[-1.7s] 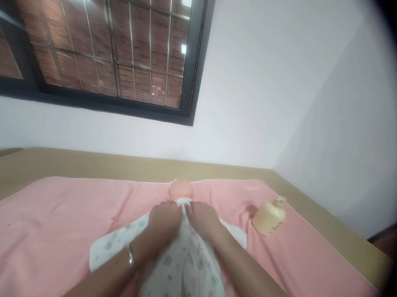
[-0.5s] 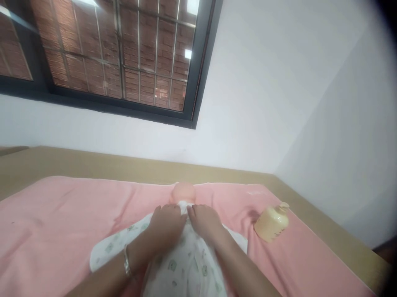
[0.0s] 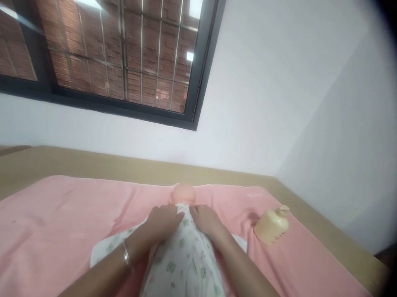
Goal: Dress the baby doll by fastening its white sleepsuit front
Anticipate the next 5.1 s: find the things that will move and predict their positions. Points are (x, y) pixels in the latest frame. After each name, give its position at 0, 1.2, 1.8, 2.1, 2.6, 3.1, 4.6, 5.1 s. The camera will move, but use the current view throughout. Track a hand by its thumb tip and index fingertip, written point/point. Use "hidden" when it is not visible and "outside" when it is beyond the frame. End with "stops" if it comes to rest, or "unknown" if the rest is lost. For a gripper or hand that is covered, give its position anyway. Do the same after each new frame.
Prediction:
left hand: (181, 219)/(179, 222) (182, 215)/(178, 220) (185, 206)/(181, 212) stops
right hand: (192, 205)/(193, 218) (190, 210)/(191, 217) (191, 203)/(192, 216) (192, 204)/(193, 217) (192, 203)/(193, 217) (193, 203)/(194, 218) (178, 228)/(174, 208) (177, 230)/(174, 208)

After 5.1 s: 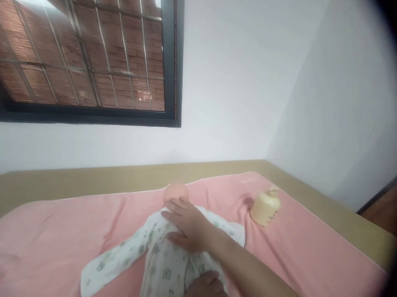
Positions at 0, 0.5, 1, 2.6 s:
baby doll in white patterned sleepsuit: (177, 248) (176, 248) (176, 248) (191, 252)
right hand: (168, 237)/(162, 214) (168, 239)/(162, 214) (167, 242)/(161, 219) (193, 209)/(187, 188)

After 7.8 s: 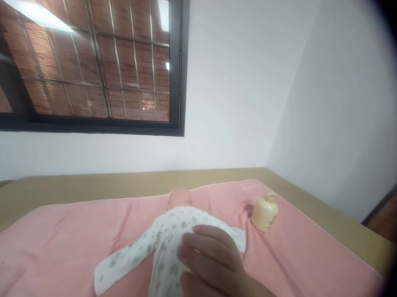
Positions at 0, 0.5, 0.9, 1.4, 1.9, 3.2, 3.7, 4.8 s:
baby doll in white patterned sleepsuit: (176, 244) (178, 253) (185, 261) (184, 259) (183, 258) (184, 256) (184, 258) (184, 259)
left hand: (200, 255)/(208, 232) (190, 277)/(202, 258) outside outside outside outside outside outside
right hand: (188, 279)/(181, 273) (175, 235)/(161, 245) (175, 240)/(175, 218) (175, 232)/(172, 219) (178, 236)/(177, 217) (175, 233)/(174, 216) (171, 247)/(171, 221) (169, 246)/(162, 230)

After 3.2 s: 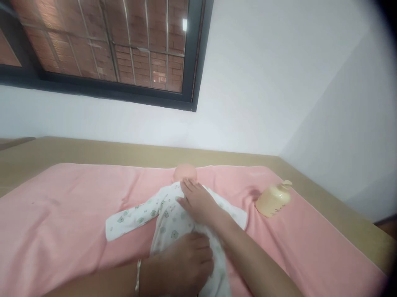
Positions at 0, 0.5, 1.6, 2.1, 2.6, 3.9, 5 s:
left hand: (207, 269)/(201, 277) (208, 269)/(202, 275) (207, 266)/(203, 276) (204, 268)/(205, 276) (181, 186)/(174, 185) (185, 185)/(179, 196) (181, 186)/(178, 198)
right hand: (177, 203)/(177, 187) (172, 215)/(173, 191) (170, 213)/(165, 198) (175, 208)/(168, 198) (193, 190)/(194, 195) (191, 185)/(194, 195) (192, 185)/(194, 195)

